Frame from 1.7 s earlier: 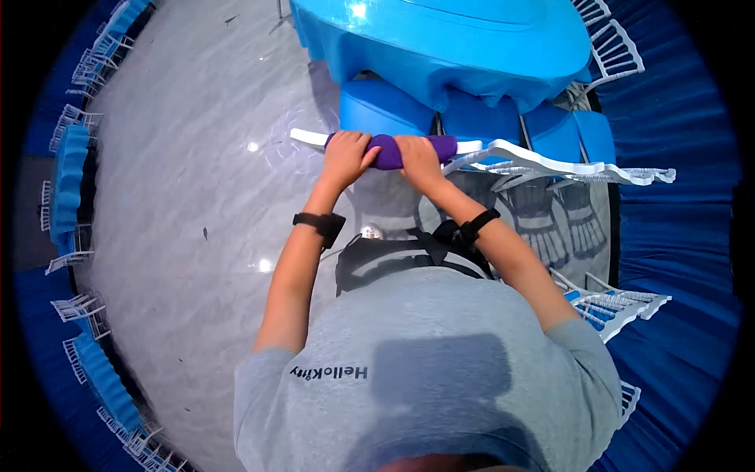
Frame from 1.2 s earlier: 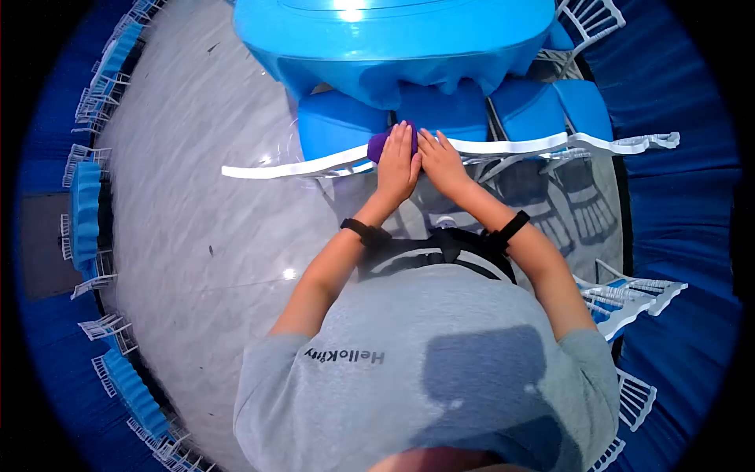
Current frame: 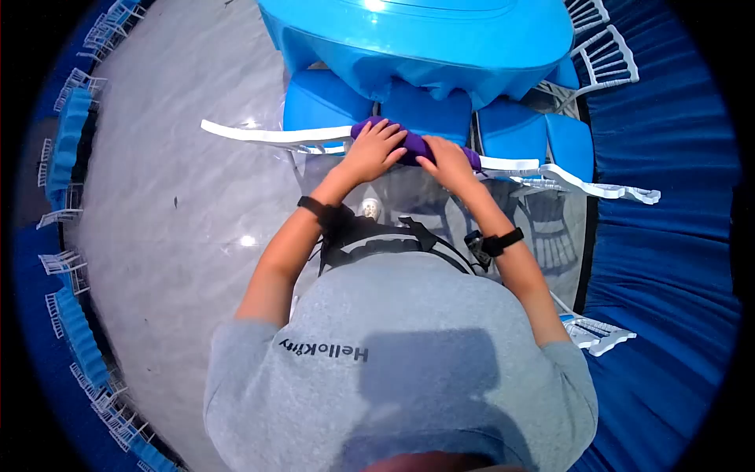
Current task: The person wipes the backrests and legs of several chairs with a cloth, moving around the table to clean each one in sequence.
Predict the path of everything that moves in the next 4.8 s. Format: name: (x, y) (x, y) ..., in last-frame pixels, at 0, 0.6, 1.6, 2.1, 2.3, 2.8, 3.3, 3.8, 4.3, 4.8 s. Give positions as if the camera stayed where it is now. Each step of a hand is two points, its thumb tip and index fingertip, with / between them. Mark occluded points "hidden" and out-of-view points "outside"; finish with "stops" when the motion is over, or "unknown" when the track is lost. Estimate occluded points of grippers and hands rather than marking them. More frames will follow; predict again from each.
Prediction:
purple cloth: (413, 146) (416, 148) (418, 146) (420, 145) (422, 147) (431, 163) (435, 152) (429, 154) (430, 153) (436, 150)
left hand: (402, 150)/(404, 132) (412, 128)/(398, 132) (384, 130)/(382, 121) (372, 134)/(366, 126) (373, 136)/(371, 132) (375, 150)/(375, 145) (405, 127)/(406, 103) (410, 159)/(412, 141) (408, 157)/(414, 148) (416, 164)/(434, 142)
right hand: (419, 159)/(428, 139) (415, 131)/(430, 141) (453, 141)/(453, 127) (455, 143)/(454, 136) (475, 144)/(480, 140) (488, 174)/(489, 171) (477, 143)/(479, 126) (444, 167)/(445, 150) (445, 169)/(443, 154) (447, 170)/(449, 146)

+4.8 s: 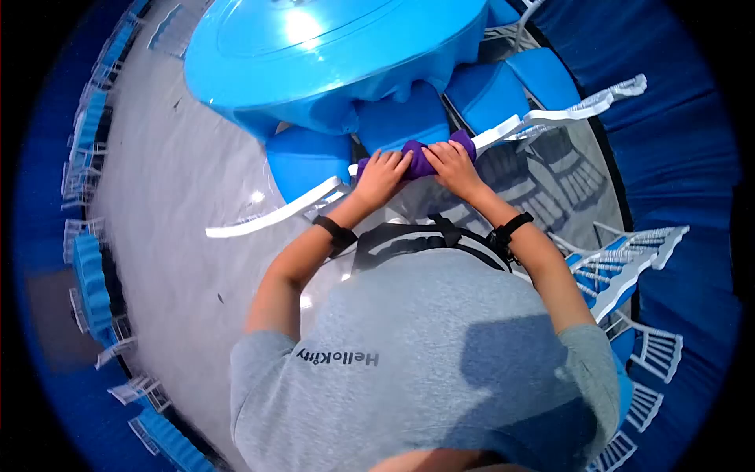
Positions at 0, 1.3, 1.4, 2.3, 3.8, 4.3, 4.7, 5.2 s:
purple cloth: (416, 159) (442, 150) (444, 149) (493, 129) (502, 128) (470, 146) (476, 148) (445, 150)
left hand: (405, 181)/(411, 153) (435, 184)/(436, 149) (441, 187)/(438, 145) (501, 145)/(489, 131) (489, 144)/(484, 135) (460, 157)/(450, 152) (478, 161)/(460, 159) (432, 159)/(432, 143)
right hand: (437, 171)/(426, 150) (459, 170)/(456, 135) (460, 170)/(454, 137) (504, 139)/(495, 127) (519, 137)/(512, 112) (488, 152)/(481, 138) (488, 152)/(477, 148) (468, 149)/(448, 138)

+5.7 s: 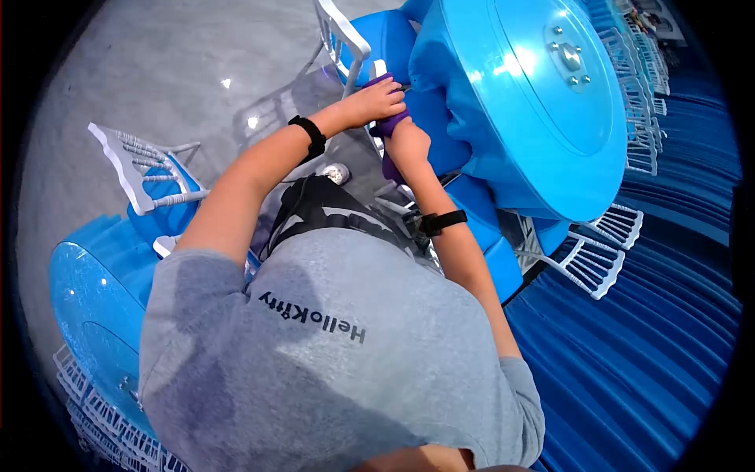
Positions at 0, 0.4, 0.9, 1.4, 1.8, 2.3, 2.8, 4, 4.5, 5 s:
purple cloth: (390, 123) (395, 123) (423, 183) (427, 191) (437, 210) (436, 225) (437, 232) (405, 150) (400, 137) (461, 251)
left hand: (390, 111)/(402, 106) (386, 111)/(402, 110) (413, 174)/(419, 169) (411, 175)/(420, 176) (424, 211)/(426, 190) (461, 228)/(430, 224) (459, 230)/(448, 224) (391, 152)/(412, 143) (385, 134)/(408, 130) (452, 244)/(474, 245)
right hand: (394, 133)/(403, 130) (396, 149)/(407, 127) (429, 210)/(440, 191) (423, 207)/(442, 202) (433, 219)/(447, 207) (462, 226)/(451, 214) (460, 234)/(449, 223) (388, 168)/(421, 145) (386, 152)/(407, 143) (450, 265)/(458, 251)

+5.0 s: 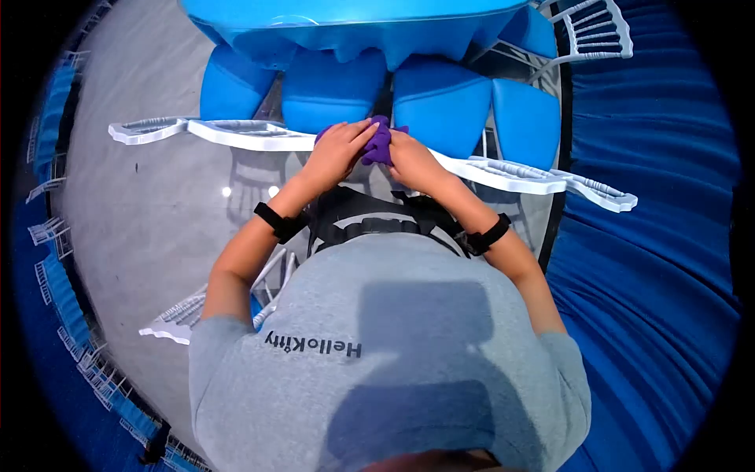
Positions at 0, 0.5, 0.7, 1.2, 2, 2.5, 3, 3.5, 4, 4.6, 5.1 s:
purple cloth: (375, 142) (482, 163) (462, 172) (399, 149) (489, 182) (479, 186) (523, 187) (526, 189) (530, 189) (455, 178) (439, 179)
left hand: (360, 146)/(376, 124) (461, 180)/(472, 149) (451, 195)/(452, 157) (394, 153)/(388, 125) (508, 187)/(500, 167) (460, 173)/(443, 156) (523, 190)/(515, 181) (542, 177)/(522, 175) (536, 185)/(518, 176) (447, 193)/(451, 168) (445, 188)/(443, 173)
right hand: (385, 163)/(373, 145) (503, 174)/(490, 145) (464, 202)/(460, 167) (402, 161)/(397, 129) (517, 198)/(510, 173) (481, 196)/(467, 172) (537, 197)/(530, 175) (539, 193)/(537, 182) (543, 193)/(531, 179) (473, 191)/(455, 158) (460, 186)/(436, 162)

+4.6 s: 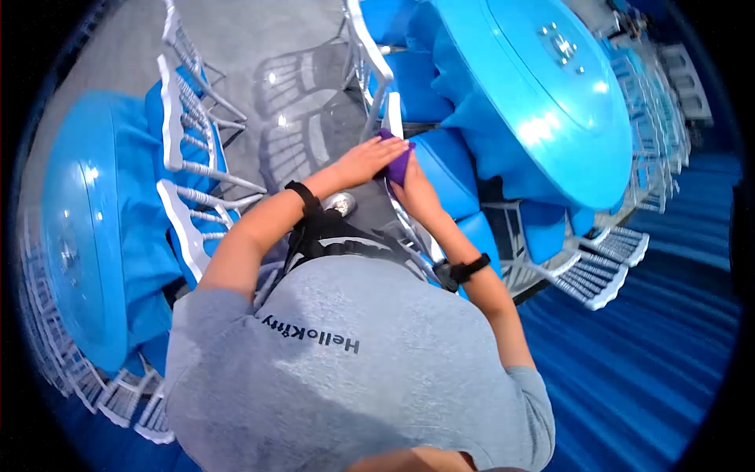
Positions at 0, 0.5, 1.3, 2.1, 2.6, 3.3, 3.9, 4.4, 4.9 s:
purple cloth: (398, 159) (390, 147) (395, 124) (397, 121) (402, 122) (390, 134) (394, 127) (389, 131) (388, 135)
left hand: (382, 162)/(405, 149) (388, 147)/(396, 152) (405, 111)/(401, 106) (387, 99)/(402, 106) (395, 101)/(402, 109) (390, 123)/(398, 128) (394, 120)/(402, 121) (386, 119)/(393, 121) (387, 122)/(397, 126)
right hand: (395, 184)/(414, 150) (392, 173)/(402, 138) (386, 123)/(394, 101) (395, 91)/(390, 92) (401, 99)/(393, 106) (387, 119)/(383, 126) (394, 112)/(390, 117) (384, 122)/(385, 127) (386, 122)/(384, 130)

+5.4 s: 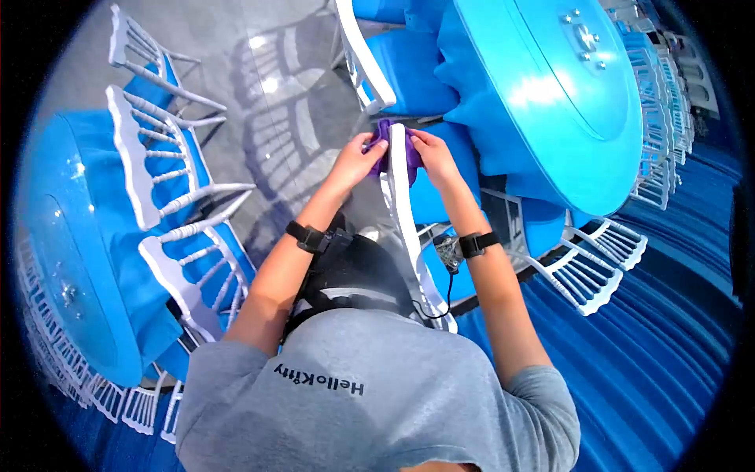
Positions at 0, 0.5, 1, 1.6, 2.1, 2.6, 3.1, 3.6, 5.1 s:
purple cloth: (390, 147) (434, 143) (514, 249) (497, 347) (486, 365) (509, 386) (458, 360) (450, 336) (449, 340)
left hand: (380, 143)/(377, 141) (397, 125)/(396, 113) (508, 209)/(509, 199) (512, 312)/(518, 315) (497, 360)/(508, 358) (531, 373)/(531, 364) (452, 355)/(472, 347) (448, 336)/(460, 334) (442, 336)/(455, 336)
right hand: (411, 137)/(403, 132) (454, 158)/(450, 138) (525, 277)/(529, 265) (494, 373)/(500, 362) (496, 370)/(498, 363) (528, 393)/(531, 387) (453, 372)/(468, 361) (442, 342)/(457, 336) (442, 347)/(455, 341)

